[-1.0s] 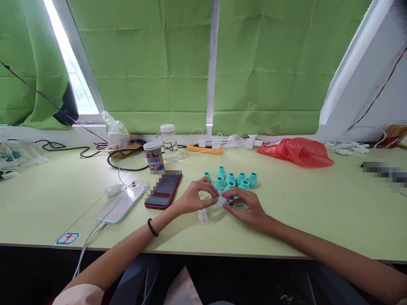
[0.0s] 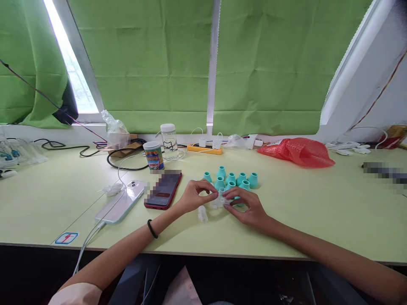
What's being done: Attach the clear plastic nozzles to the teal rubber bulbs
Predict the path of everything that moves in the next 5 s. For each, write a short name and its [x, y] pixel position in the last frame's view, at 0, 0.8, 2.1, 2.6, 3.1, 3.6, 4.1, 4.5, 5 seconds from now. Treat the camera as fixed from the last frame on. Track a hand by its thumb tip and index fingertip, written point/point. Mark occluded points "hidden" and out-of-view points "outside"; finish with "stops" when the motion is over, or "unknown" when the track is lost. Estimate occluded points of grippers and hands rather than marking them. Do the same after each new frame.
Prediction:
clear plastic nozzle base: [224, 201] [224, 201] [226, 210] [228, 211] [229, 206] stops
left hand: [217, 194]/[219, 195] [220, 203]/[223, 203] [211, 184]/[211, 188] [202, 180]/[204, 180] [201, 193]/[202, 188] [201, 178]/[204, 177] [201, 181]/[203, 178] [206, 193]/[217, 189] [211, 195]/[212, 190]
right hand: [228, 207]/[227, 202] [226, 206]/[223, 199] [230, 215]/[226, 208] [230, 216]/[224, 213] [229, 210]/[226, 206] stops

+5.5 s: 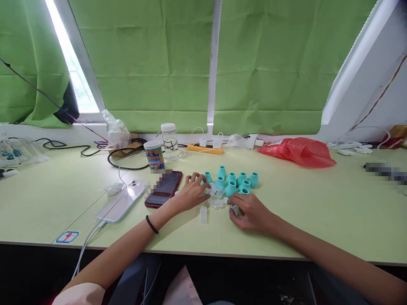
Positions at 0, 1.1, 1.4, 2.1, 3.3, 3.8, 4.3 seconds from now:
left hand: [210, 195]/[211, 189] [204, 215]/[209, 214] [210, 207]/[210, 206] [187, 178]/[195, 176] [199, 173]/[205, 171] [201, 178]/[210, 176] [205, 168]/[205, 163]

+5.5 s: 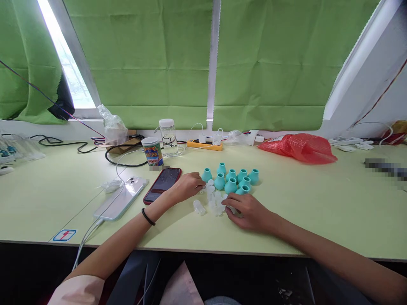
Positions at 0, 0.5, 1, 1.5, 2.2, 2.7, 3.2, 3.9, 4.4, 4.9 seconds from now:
small white plastic valve: [205, 186] [205, 189] [213, 188] [203, 184] [217, 191] [222, 199] [222, 199] [224, 196] hidden hidden
left hand: [203, 185]/[204, 189] [202, 189]/[204, 189] [210, 190]/[215, 191] [200, 187]/[205, 186] [215, 192]/[216, 191] [223, 201]/[223, 201] [222, 200]/[223, 199] [223, 199]/[226, 194] [221, 205]/[229, 191] [219, 196]/[229, 186]
right hand: [229, 208]/[222, 207] [228, 208]/[222, 205] [224, 205]/[219, 196] [227, 205]/[224, 204] [227, 204]/[226, 198] [227, 208]/[225, 200] [227, 206]/[225, 198] [228, 200]/[227, 193] [231, 199]/[230, 192] [234, 196]/[234, 189]

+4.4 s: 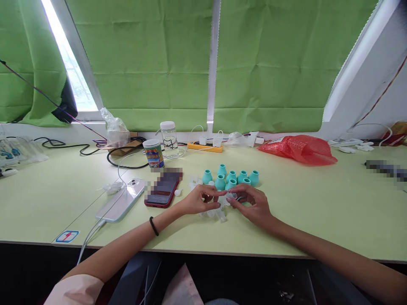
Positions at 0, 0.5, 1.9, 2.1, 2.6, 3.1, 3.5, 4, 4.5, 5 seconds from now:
clear plastic nozzle base: [231, 197] [232, 194] [244, 184] [244, 184] [244, 185] [245, 184] [244, 184] [243, 185] [243, 182] [245, 180]
left hand: [222, 207]/[229, 193] [219, 198]/[229, 188] [219, 199]/[228, 194] [218, 199]/[228, 196] [218, 199]/[226, 197] [218, 200]/[226, 198] [218, 200]/[225, 198] [217, 199]/[225, 197] [219, 198]/[224, 190] [228, 202]/[231, 193]
right hand: [230, 200]/[230, 193] [234, 198]/[234, 191] [244, 184]/[246, 182] [243, 185]/[246, 183] [243, 185]/[253, 187] [244, 187]/[253, 190] [243, 186]/[254, 191] [242, 185]/[250, 186] [242, 189]/[243, 181] [247, 186]/[246, 176]

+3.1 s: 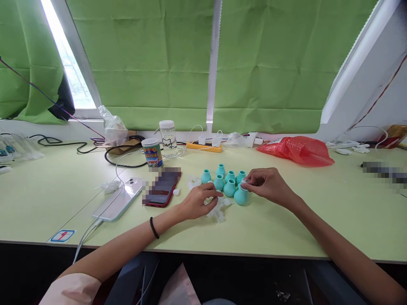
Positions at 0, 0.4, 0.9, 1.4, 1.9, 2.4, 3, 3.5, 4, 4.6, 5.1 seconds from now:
teal rubber bulb: [241, 197] [241, 197] [241, 197] [240, 196] [237, 197] [218, 192] [218, 201] [233, 188] [251, 186] [247, 190] [245, 193]
clear plastic nozzle base: [244, 184] [243, 184] [242, 185] [242, 182] [244, 180] [236, 188] [235, 197] [246, 175] [247, 169] [232, 182] [231, 186]
left hand: [217, 199]/[225, 198] [217, 199]/[224, 198] [216, 198]/[224, 197] [218, 198]/[223, 190] [227, 202]/[230, 193] [228, 198]/[226, 184] [229, 207]/[229, 196] [229, 206]/[231, 181] [215, 218]/[224, 214] [226, 213]/[228, 198] [218, 192]/[221, 186]
right hand: [243, 187]/[252, 190] [242, 186]/[253, 191] [241, 185]/[250, 186] [241, 189]/[243, 181] [246, 186]/[245, 176] [237, 197]/[238, 187] [236, 204]/[232, 197] [243, 182]/[240, 179] [251, 175]/[246, 176] [235, 191]/[236, 189] [233, 195]/[231, 190]

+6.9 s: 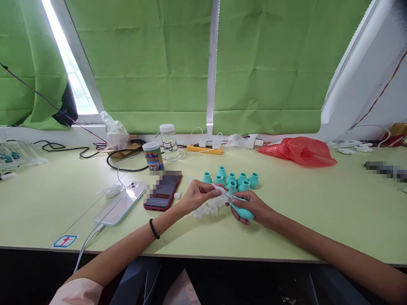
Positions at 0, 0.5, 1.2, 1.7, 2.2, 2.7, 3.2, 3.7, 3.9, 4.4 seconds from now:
teal rubber bulb: [243, 210] [244, 210] [245, 208] [251, 205] [268, 163] [267, 175] stops
clear plastic nozzle base: [227, 197] [229, 194] [229, 194] [233, 195] [273, 154] [271, 165] stops
clear plastic nozzle tip: [219, 190] [222, 187] [221, 191] [222, 194] [277, 145] [273, 159] stops
left hand: [221, 193]/[226, 196] [221, 186]/[229, 189] [221, 191]/[224, 189] [225, 197]/[228, 189] [210, 185]/[214, 183] [203, 191]/[210, 187] [206, 193]/[204, 190] [204, 196]/[208, 195] [203, 195]/[208, 194] [208, 203]/[209, 201]
right hand: [231, 199]/[230, 206] [235, 193]/[229, 206] [233, 197]/[231, 201] [237, 201]/[234, 200] [269, 157]/[272, 153] [267, 168]/[271, 161] [231, 199]/[226, 196] [223, 207]/[220, 206] [226, 211]/[221, 206] [227, 212]/[223, 206]

